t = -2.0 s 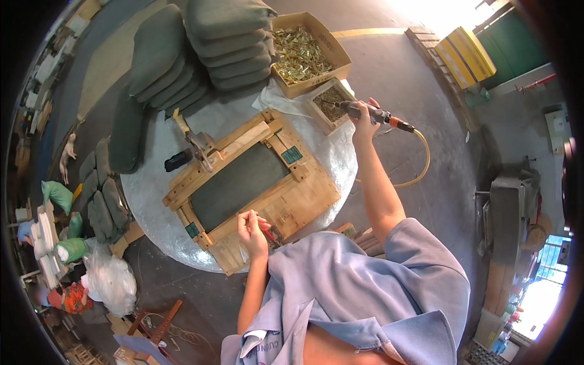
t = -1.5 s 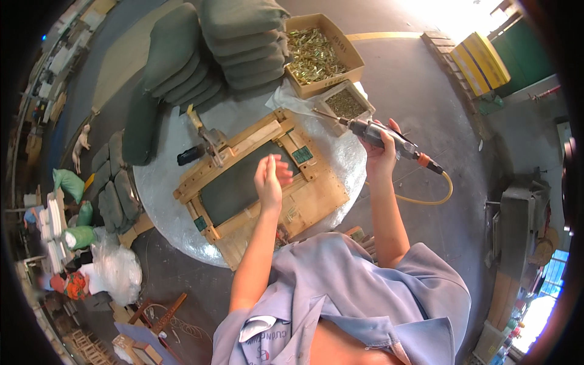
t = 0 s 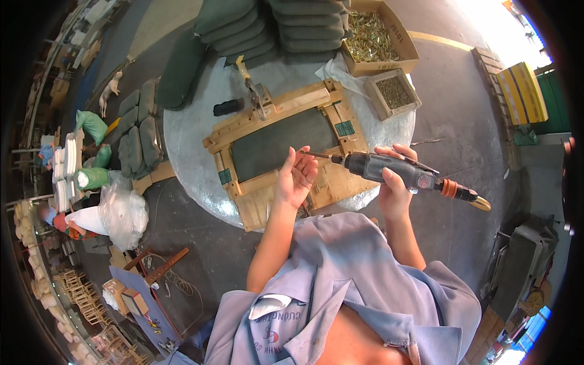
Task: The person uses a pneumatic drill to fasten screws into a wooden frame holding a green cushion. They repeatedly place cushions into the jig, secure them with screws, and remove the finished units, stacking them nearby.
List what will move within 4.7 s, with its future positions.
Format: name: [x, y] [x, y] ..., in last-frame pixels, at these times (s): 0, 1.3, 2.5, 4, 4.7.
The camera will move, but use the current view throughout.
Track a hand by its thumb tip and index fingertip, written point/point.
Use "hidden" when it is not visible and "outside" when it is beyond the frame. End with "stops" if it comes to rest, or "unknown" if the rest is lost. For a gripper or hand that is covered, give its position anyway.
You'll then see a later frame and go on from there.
pneumatic drill: [394, 171] [388, 127] [351, 88] [389, 194] [384, 176]
left hand: [291, 149]/[303, 149] [307, 130]/[307, 131] [329, 134]/[327, 121] [282, 177]/[292, 173] [291, 162]/[297, 163]
right hand: [385, 172]/[395, 143] [367, 125]/[381, 107] [328, 98]/[332, 84] [370, 195]/[384, 161] [362, 175]/[378, 148]

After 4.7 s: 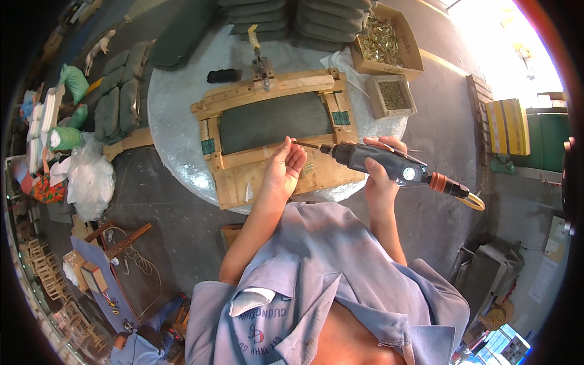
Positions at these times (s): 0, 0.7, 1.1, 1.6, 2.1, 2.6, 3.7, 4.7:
pneumatic drill: [387, 165] [374, 101] [368, 93] [358, 71] [345, 158] [310, 179] [304, 178] [300, 165]
left hand: [286, 139]/[291, 142] [270, 123]/[274, 132] [270, 123]/[273, 133] [260, 121]/[270, 127] [222, 142]/[254, 132] [216, 143]/[241, 136] [232, 142]/[243, 146] [234, 146]/[239, 141]
right hand: [366, 160]/[384, 138] [352, 98]/[363, 85] [346, 92]/[354, 78] [342, 77]/[347, 65] [324, 159]/[340, 129] [288, 178]/[307, 146] [279, 171]/[305, 144] [276, 161]/[300, 136]

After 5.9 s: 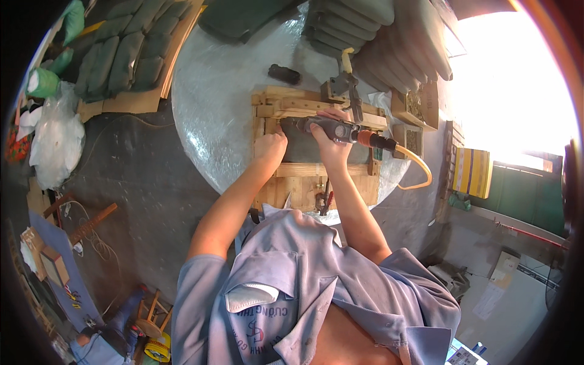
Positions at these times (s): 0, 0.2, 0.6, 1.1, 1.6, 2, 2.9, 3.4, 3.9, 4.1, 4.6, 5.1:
pneumatic drill: [336, 130] [331, 127] [313, 105] [344, 131] [398, 221] [404, 231] [406, 218] [384, 183] [340, 136] [332, 130] [329, 127] [317, 119]
left hand: [273, 145]/[277, 127] [275, 144]/[277, 126] [276, 143]/[275, 129] [240, 150]/[250, 144] [266, 137]/[293, 133] [290, 152]/[301, 152] [294, 153]/[295, 149] [282, 144]/[282, 142] [278, 137]/[250, 127] stops
right hand: [312, 126]/[328, 111] [310, 124]/[324, 110] [292, 111]/[300, 98] [314, 123]/[326, 108] [361, 195]/[379, 175] [368, 202]/[386, 184] [371, 192]/[388, 175] [360, 167]/[373, 151] [314, 132]/[329, 116] [310, 129]/[323, 113] [308, 127]/[321, 111] [300, 121]/[310, 105]

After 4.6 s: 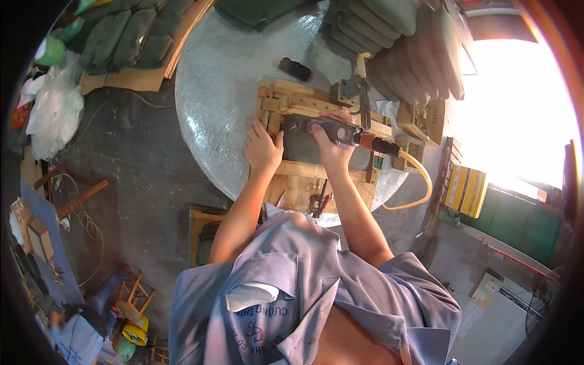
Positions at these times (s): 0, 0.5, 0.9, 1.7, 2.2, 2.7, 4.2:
pneumatic drill: [339, 132] [329, 122] [325, 106] [387, 200] [393, 164] hidden [397, 179]
curved wooden slat: [330, 109] [330, 109] [330, 109] [330, 109] [330, 109] [330, 109] [321, 149]
red-handled toggle clamp: [321, 202] [321, 202] [321, 202] [321, 202] [321, 202] [321, 202] [323, 189]
left hand: [281, 134]/[255, 119] [281, 134]/[255, 119] [281, 132]/[254, 118] [271, 128]/[247, 115] [268, 128]/[243, 115] [271, 130]/[247, 118] [273, 166]/[263, 146]
right hand: [315, 128]/[330, 113] [308, 121]/[320, 105] [300, 111]/[305, 97] [393, 203]/[388, 197] [386, 171]/[380, 163] [357, 39]/[350, 44] [322, 185]/[325, 179]

